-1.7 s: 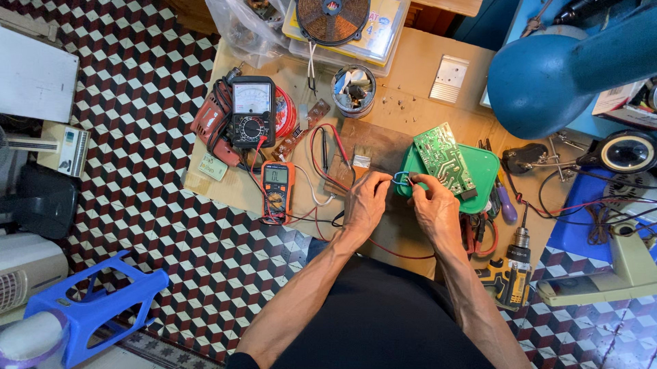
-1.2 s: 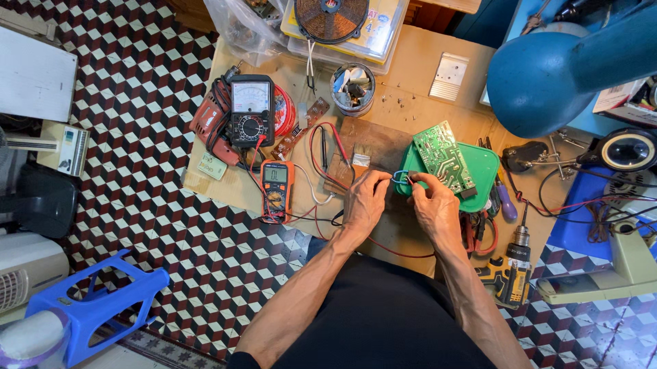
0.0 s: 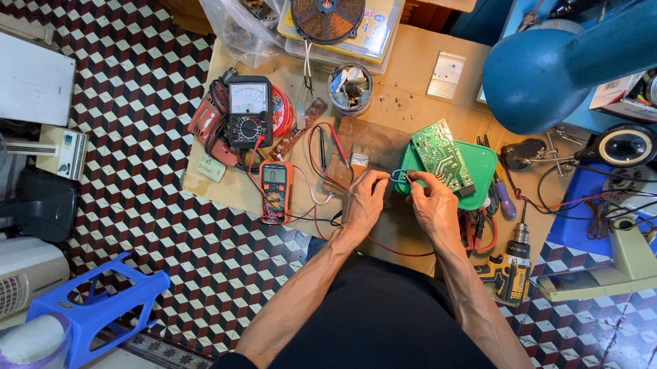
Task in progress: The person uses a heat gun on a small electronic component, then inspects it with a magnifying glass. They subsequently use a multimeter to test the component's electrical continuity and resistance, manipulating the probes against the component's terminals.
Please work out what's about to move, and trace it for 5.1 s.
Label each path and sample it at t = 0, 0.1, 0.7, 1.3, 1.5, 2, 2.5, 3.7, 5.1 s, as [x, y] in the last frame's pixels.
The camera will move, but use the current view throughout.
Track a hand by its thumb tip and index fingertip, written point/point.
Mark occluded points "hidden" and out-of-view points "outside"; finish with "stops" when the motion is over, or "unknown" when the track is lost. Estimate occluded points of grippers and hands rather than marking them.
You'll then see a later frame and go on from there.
red multimeter probe: hidden hidden hidden hidden hidden hidden [372, 215] [379, 174] [379, 184]
black multimeter probe: hidden hidden hidden hidden hidden [366, 229] [390, 223] [430, 204] [431, 199]
left hand: [384, 180]/[384, 177] [384, 180]/[384, 177] [388, 190]/[388, 185] [387, 188]/[388, 184] [388, 188]/[387, 184] [374, 197]/[374, 196] [378, 207]/[376, 200] [399, 178]/[397, 187] [401, 185]/[405, 174]
right hand: [414, 183]/[411, 176] [414, 183]/[411, 176] [415, 182]/[411, 175] [414, 187]/[411, 180] [416, 189]/[413, 182] [374, 217]/[374, 201] [381, 222]/[388, 205] [420, 188]/[411, 191] [417, 183]/[409, 191]

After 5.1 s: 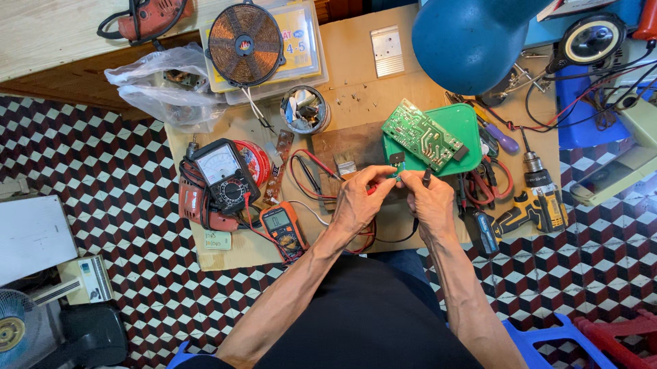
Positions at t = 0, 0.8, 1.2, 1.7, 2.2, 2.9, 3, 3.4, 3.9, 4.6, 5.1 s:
small black component with blue wire loops: [397, 161] [398, 165] [397, 164] [401, 168] [399, 171] [398, 173] [399, 173] [407, 175] [401, 175] [396, 172] [403, 176]
left hand: [391, 183]/[391, 170] [388, 182]/[389, 177] [389, 185]/[393, 179] [393, 189]/[395, 183] [386, 191]/[389, 182] [388, 192]/[390, 185] [387, 193]/[388, 185] [393, 194]/[395, 185] [390, 192]/[391, 184] [382, 190]/[384, 184] [391, 194]/[393, 186]
right hand: [406, 173]/[402, 183] [406, 177]/[400, 185] [431, 174]/[430, 161] [408, 181]/[408, 166] [409, 180]/[406, 168] [408, 179]/[407, 168] [406, 179]/[406, 168] [414, 179]/[414, 167] [412, 178]/[412, 167] [407, 181]/[404, 168] [415, 185]/[414, 172]

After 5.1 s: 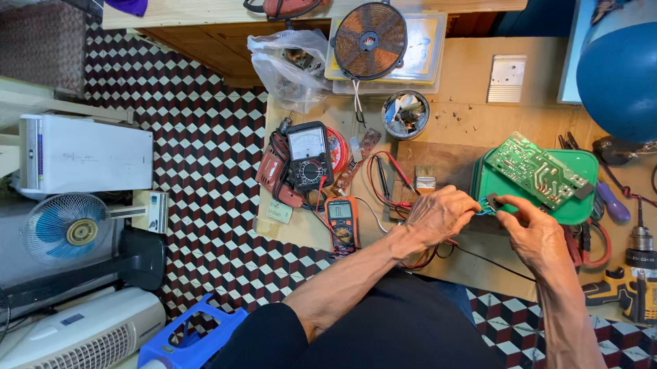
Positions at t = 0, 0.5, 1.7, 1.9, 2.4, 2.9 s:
small black component with blue wire loops: [491, 202] [486, 200] [546, 161] [560, 153] [558, 147] [550, 144]
left hand: [471, 215]/[476, 208] [465, 210]/[468, 205] [506, 173]/[505, 165] [531, 165]/[528, 156] [544, 155]/[541, 144] [534, 145]/[528, 145]
right hand: [500, 215]/[500, 202] [495, 213]/[493, 200] [548, 174]/[550, 173] [559, 164]/[559, 163] [565, 149]/[564, 151] [559, 150]/[564, 145]

